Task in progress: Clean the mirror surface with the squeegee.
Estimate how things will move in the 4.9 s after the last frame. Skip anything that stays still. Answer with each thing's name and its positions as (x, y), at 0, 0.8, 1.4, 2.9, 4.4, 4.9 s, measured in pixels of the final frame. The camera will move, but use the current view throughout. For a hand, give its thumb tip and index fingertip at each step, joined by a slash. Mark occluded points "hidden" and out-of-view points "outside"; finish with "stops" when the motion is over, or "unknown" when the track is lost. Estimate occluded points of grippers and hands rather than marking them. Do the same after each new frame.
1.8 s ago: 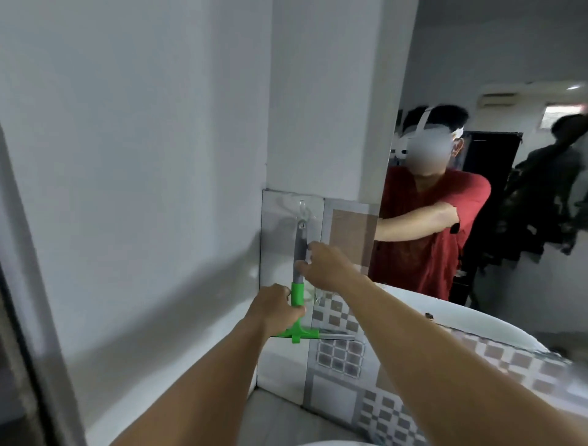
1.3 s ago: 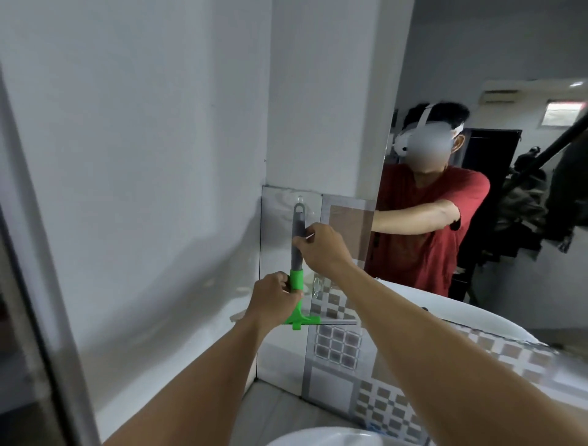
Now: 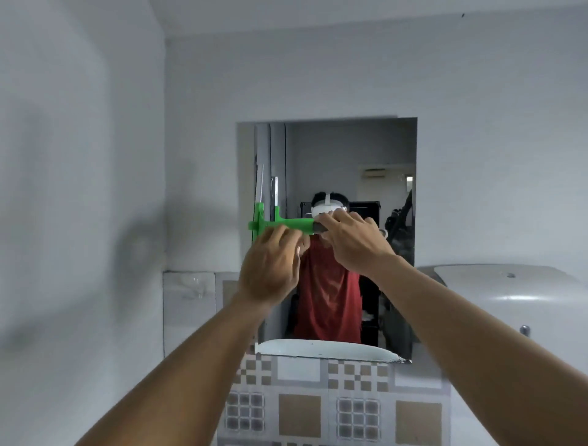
green and grey squeegee: (296, 225) (291, 181) (302, 177) (359, 231) (339, 239) (355, 242)
left hand: (294, 249)/(298, 237) (281, 293)/(297, 255) (280, 298)/(296, 258) (271, 304)/(283, 269) (272, 307)/(280, 277) (282, 235)/(282, 210)
right hand: (328, 233)/(317, 218) (329, 186)/(300, 164) (338, 183)/(313, 159) (354, 256)/(374, 230) (380, 263)/(357, 226) (394, 270)/(375, 232)

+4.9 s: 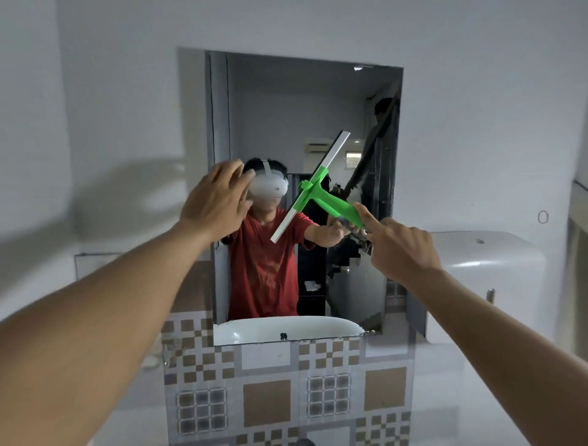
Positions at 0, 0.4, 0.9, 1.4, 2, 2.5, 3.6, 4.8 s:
green and grey squeegee: (340, 209) (365, 233) (335, 260) (262, 254) (311, 266) (346, 282) (302, 325) (340, 346)
left hand: (247, 202)/(246, 171) (252, 192)/(262, 149) (248, 175)/(252, 156) (236, 169)/(252, 143) (241, 196)/(249, 168) (247, 214)/(254, 177) (245, 212)/(253, 178) (243, 216)/(252, 187)
right hand: (380, 240)/(360, 198) (379, 269)/(380, 228) (317, 291)/(348, 266) (246, 292)/(276, 261) (346, 291)/(324, 254) (370, 322)/(363, 276) (275, 354)/(299, 329) (355, 388)/(358, 343)

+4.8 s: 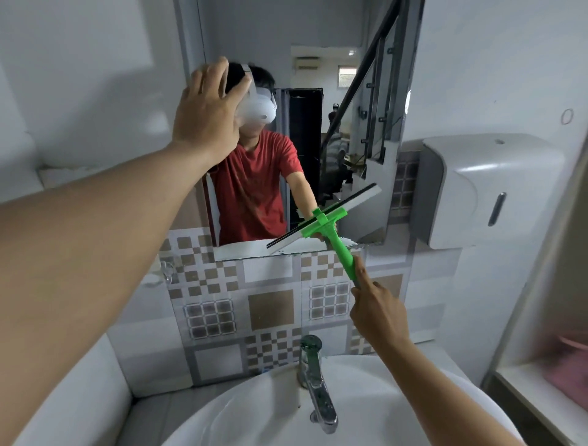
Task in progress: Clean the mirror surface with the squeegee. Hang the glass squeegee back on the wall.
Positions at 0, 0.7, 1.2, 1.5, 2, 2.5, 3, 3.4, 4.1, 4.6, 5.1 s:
green and grey squeegee: (344, 255) (333, 266) (330, 264) (315, 267) (276, 273) (263, 288) (271, 297) (269, 307) (320, 314) (359, 309) (333, 322)
left hand: (233, 116)/(241, 76) (233, 116)/(240, 77) (232, 115)/(240, 77) (231, 116)/(239, 77) (229, 114)/(238, 77) (230, 113)/(240, 75) (228, 112)/(239, 74) (227, 111)/(239, 73) (284, 231)/(292, 210) (355, 318)/(362, 296) (334, 325)/(330, 308)
right hand: (358, 291)/(362, 251) (327, 298)/(345, 268) (323, 293)/(339, 267) (299, 295)/(316, 274) (254, 296)/(282, 273) (248, 328)/(273, 293) (268, 336)/(287, 297) (269, 346)/(285, 304) (350, 331)/(338, 311) (397, 289)/(360, 284) (349, 236)/(361, 151)

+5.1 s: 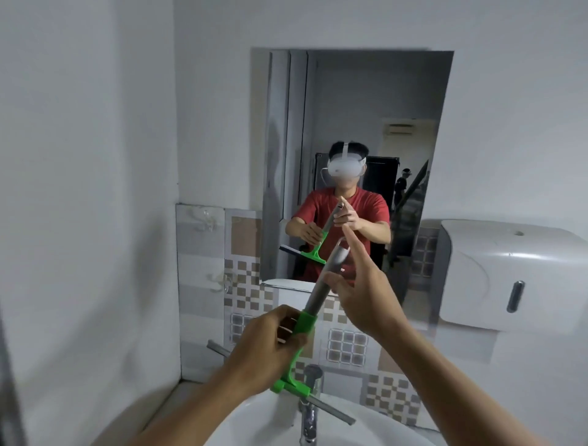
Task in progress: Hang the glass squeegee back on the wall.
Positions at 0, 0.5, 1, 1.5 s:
green and grey squeegee: (303, 329) (222, 308) (205, 284) (204, 280)
left hand: (307, 335)/(308, 323) (226, 294)/(225, 277) (206, 270)/(206, 249) (204, 267)/(205, 246)
right hand: (325, 276)/(343, 224) (229, 260)/(232, 227) (208, 247)/(212, 222) (208, 245)/(213, 222)

